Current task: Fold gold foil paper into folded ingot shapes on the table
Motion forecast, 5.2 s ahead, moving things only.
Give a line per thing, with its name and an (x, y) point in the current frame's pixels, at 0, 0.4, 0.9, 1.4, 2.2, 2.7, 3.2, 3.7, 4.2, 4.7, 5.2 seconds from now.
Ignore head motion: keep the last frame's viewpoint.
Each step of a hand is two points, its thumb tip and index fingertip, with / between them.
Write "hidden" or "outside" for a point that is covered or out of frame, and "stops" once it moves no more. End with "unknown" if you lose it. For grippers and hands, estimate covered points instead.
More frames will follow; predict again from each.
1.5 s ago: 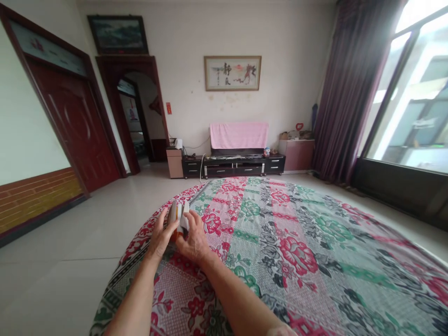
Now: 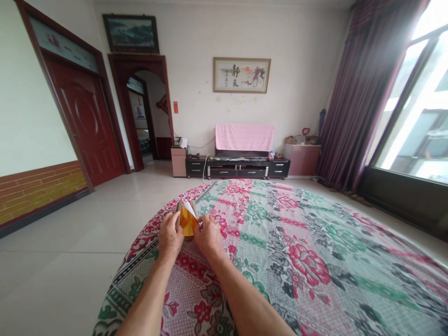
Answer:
curled stack of gold foil papers: (181, 217) (181, 223) (187, 220) (194, 218) stops
gold foil sheet with white back: (189, 220) (191, 219) (217, 216) (259, 230) (267, 237) (276, 233) (272, 235) (276, 239) (274, 239) (276, 243) (273, 233)
left hand: (177, 225)/(181, 213) (183, 220)/(178, 212) (187, 219)/(176, 211) (186, 220)/(184, 211) (182, 222)/(183, 210) (243, 221)/(235, 210) (269, 238)/(248, 218) (261, 244)/(265, 223) (263, 245)/(267, 229) (261, 238)/(272, 217) (258, 226)/(263, 212)
right hand: (201, 226)/(198, 222) (205, 225)/(201, 224) (231, 226)/(228, 221) (276, 240)/(271, 228) (285, 248)/(278, 236) (294, 248)/(292, 235) (290, 252)/(286, 236) (289, 254)/(284, 228) (285, 249)/(278, 243) (291, 244)/(284, 226) (296, 248)/(286, 242)

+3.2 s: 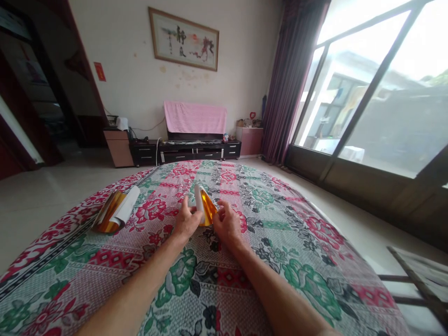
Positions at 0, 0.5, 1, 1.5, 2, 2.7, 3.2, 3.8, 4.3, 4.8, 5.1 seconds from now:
gold foil sheet with white back: (206, 206) (209, 209) (207, 209) (210, 212) (208, 204) (209, 206) (213, 198) (217, 195) (216, 193) (209, 199) (210, 211)
left hand: (203, 210)/(187, 196) (196, 216)/(201, 197) (197, 216)/(202, 201) (197, 210)/(207, 191) (196, 202)/(201, 188) (198, 202)/(205, 194) (202, 195)/(202, 189) (201, 194)/(202, 189) (203, 194)/(205, 191) (204, 200)/(207, 192) (201, 209)/(208, 206)
right hand: (218, 216)/(217, 204) (218, 218)/(215, 197) (215, 215)/(211, 211) (222, 209)/(218, 196) (225, 212)/(218, 209) (225, 205)/(222, 205) (230, 195)/(240, 187) (225, 195)/(224, 195) (222, 193)/(220, 190) (219, 202)/(212, 196) (221, 220)/(211, 212)

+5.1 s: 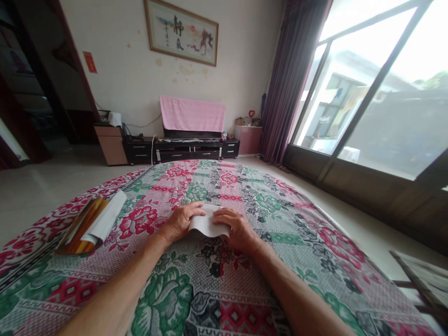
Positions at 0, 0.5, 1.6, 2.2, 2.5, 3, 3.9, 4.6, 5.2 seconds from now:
gold foil sheet with white back: (209, 221) (210, 219) (213, 218) (211, 217) (212, 217) (211, 217) (211, 211) stops
left hand: (199, 219)/(207, 215) (202, 228)/(204, 225) (201, 211)/(199, 213) (199, 211)/(202, 199) (198, 211)/(198, 205) (197, 212)/(198, 208) (199, 205)/(199, 205) unknown
right hand: (222, 234)/(211, 224) (230, 232)/(224, 232) (225, 217)/(230, 225) (226, 217)/(229, 221) (227, 215)/(227, 208) (227, 217)/(225, 211) (225, 208)/(226, 198) (226, 205)/(224, 200) (229, 205)/(225, 204)

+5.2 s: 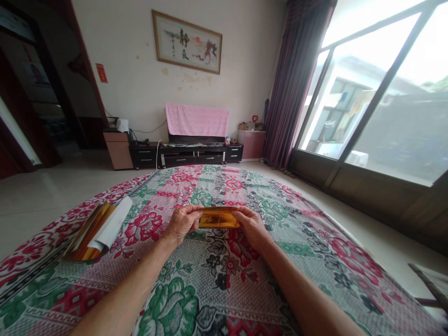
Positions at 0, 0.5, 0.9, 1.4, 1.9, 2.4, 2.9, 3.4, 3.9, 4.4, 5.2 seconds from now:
gold foil sheet with white back: (218, 218) (218, 218) (217, 217) (217, 217) (217, 218) (217, 217) (217, 218) (218, 217) (215, 225) (215, 228) (214, 229)
left hand: (204, 211)/(204, 209) (206, 212)/(204, 209) (205, 210)/(203, 210) (205, 209)/(203, 210) (203, 210)/(202, 210) (204, 210)/(202, 210) (203, 210)/(202, 210) (204, 210)/(204, 210) (197, 216)/(200, 221) (198, 219)/(198, 223) (202, 219)/(206, 220)
right hand: (234, 212)/(231, 211) (234, 211)/(229, 211) (234, 212)/(231, 212) (233, 213)/(231, 210) (236, 211)/(233, 212) (236, 210)/(233, 210) (236, 210)/(234, 210) (236, 210)/(233, 209) (233, 218)/(228, 219) (232, 221)/(227, 223) (222, 224)/(221, 220)

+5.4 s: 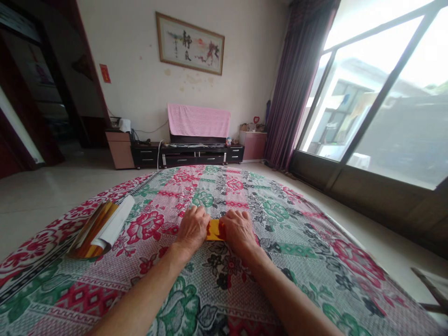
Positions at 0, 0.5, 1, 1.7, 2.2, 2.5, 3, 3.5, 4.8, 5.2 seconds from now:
left hand: (207, 220)/(207, 226) (212, 227)/(209, 229) (214, 236)/(210, 229) (198, 236)/(207, 232) (200, 233)/(207, 234) (217, 236)/(207, 230) (204, 236)/(206, 231) (197, 241)/(206, 235) (206, 232)/(203, 237) (205, 228)/(209, 229)
right hand: (220, 228)/(222, 229) (223, 230)/(221, 228) (221, 236)/(223, 231) (237, 238)/(225, 221) unknown

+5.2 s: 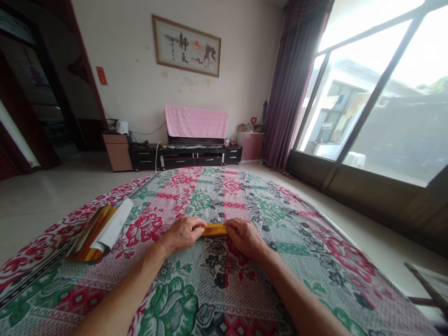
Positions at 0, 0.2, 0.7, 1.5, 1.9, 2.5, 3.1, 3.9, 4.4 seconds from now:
left hand: (202, 229)/(207, 229) (203, 226)/(207, 219) (202, 224)/(203, 220) (203, 225)/(203, 221) (202, 226)/(202, 217) (203, 226)/(201, 214) (203, 225)/(202, 214) (203, 225)/(202, 215) (203, 226)/(203, 217)
right hand: (229, 227)/(223, 230) (228, 225)/(225, 228) (228, 225)/(225, 226) (228, 223)/(226, 228) (227, 224)/(226, 228) (228, 223)/(226, 227) (228, 223)/(227, 228) (229, 223)/(227, 228) (229, 222)/(228, 222)

